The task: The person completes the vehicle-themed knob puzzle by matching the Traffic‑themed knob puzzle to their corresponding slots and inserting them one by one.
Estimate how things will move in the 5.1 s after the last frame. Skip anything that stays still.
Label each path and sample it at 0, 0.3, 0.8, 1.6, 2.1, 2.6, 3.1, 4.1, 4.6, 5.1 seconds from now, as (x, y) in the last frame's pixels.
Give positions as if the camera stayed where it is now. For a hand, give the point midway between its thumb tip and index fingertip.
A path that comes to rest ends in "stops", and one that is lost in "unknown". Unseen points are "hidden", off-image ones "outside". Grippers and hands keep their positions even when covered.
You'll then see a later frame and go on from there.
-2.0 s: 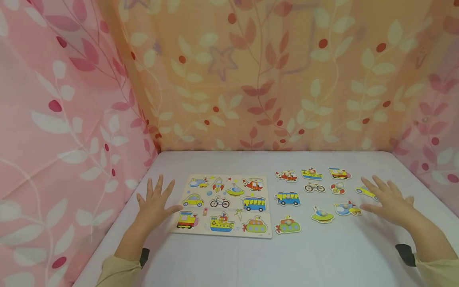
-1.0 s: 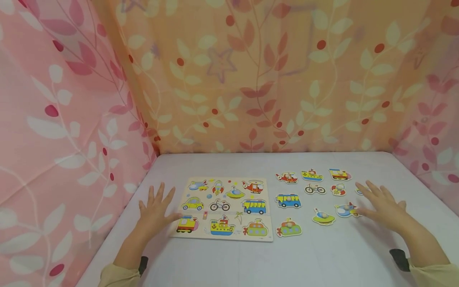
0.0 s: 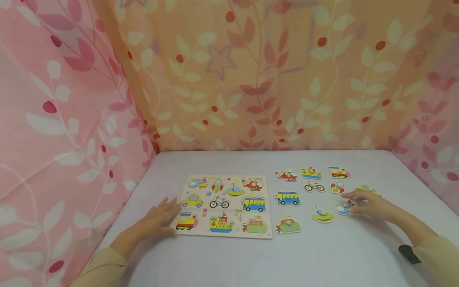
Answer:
blue and yellow airplane puzzle piece: (344, 208) (344, 208) (345, 209) (346, 209) (345, 203) (336, 200) (326, 194) (301, 187) (291, 184) (283, 181)
right hand: (347, 206) (345, 205) (345, 206) (346, 206) (344, 202) (335, 197) (324, 193) (300, 185) (289, 182) (281, 178)

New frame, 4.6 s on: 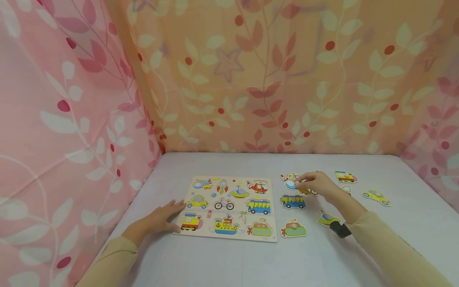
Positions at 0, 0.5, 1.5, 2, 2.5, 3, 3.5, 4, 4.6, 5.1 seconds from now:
blue and yellow airplane puzzle piece: (297, 187) (289, 183) (272, 180) (265, 179) (258, 179) (252, 179) (243, 179) (234, 179) (223, 182) (216, 182)
right hand: (295, 185) (287, 181) (271, 177) (264, 177) (257, 176) (250, 177) (243, 176) (233, 176) (221, 179) (215, 181)

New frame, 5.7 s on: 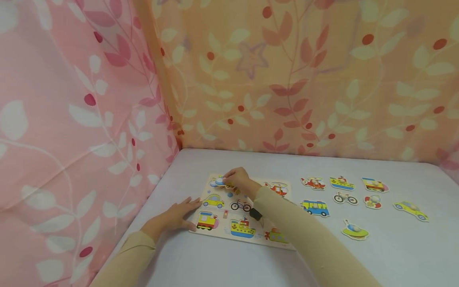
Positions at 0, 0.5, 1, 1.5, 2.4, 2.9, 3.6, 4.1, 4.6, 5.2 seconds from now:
right hand: (222, 180) (217, 180) (216, 182) (223, 178) (255, 172) (270, 175) (296, 177) (314, 178) (327, 182) (342, 186)

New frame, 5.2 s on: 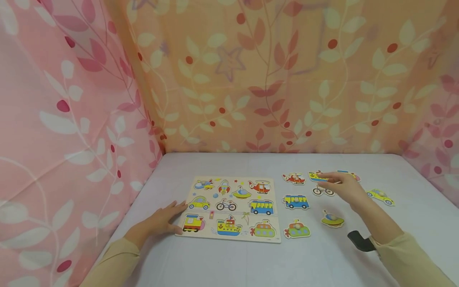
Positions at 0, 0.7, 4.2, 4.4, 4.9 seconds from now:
red-finned rocket puzzle piece: hidden hidden (330, 190) (322, 190) (308, 190)
right hand: (318, 180) (335, 184) (328, 189) (322, 188) (308, 188)

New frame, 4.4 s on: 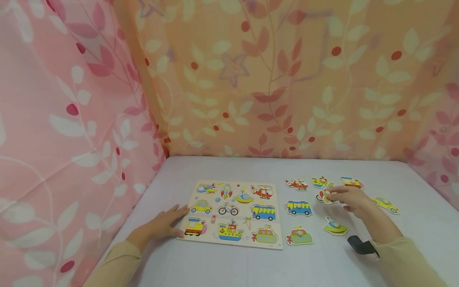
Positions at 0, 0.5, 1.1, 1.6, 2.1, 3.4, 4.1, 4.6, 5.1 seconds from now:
red-finned rocket puzzle piece: (325, 196) (311, 195) (295, 193) (282, 192) (268, 191) (237, 193) (228, 192) stops
right hand: (325, 194) (311, 193) (293, 192) (280, 191) (268, 190) (236, 191) (228, 188) stops

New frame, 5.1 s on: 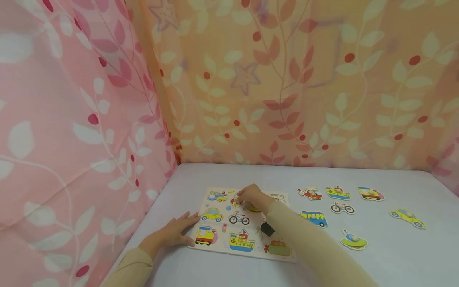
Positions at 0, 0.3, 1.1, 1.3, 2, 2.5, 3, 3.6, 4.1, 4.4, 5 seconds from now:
yellow flying saucer puzzle piece: (354, 242) (354, 242) (354, 242) (354, 242) (354, 242) (355, 243) (355, 242) (351, 236) (337, 226) (327, 220) (306, 211)
right hand: (237, 199) (253, 191) (316, 192) (334, 193) (351, 232) (348, 242) (350, 240) (348, 234) (334, 224) (325, 219) (304, 211)

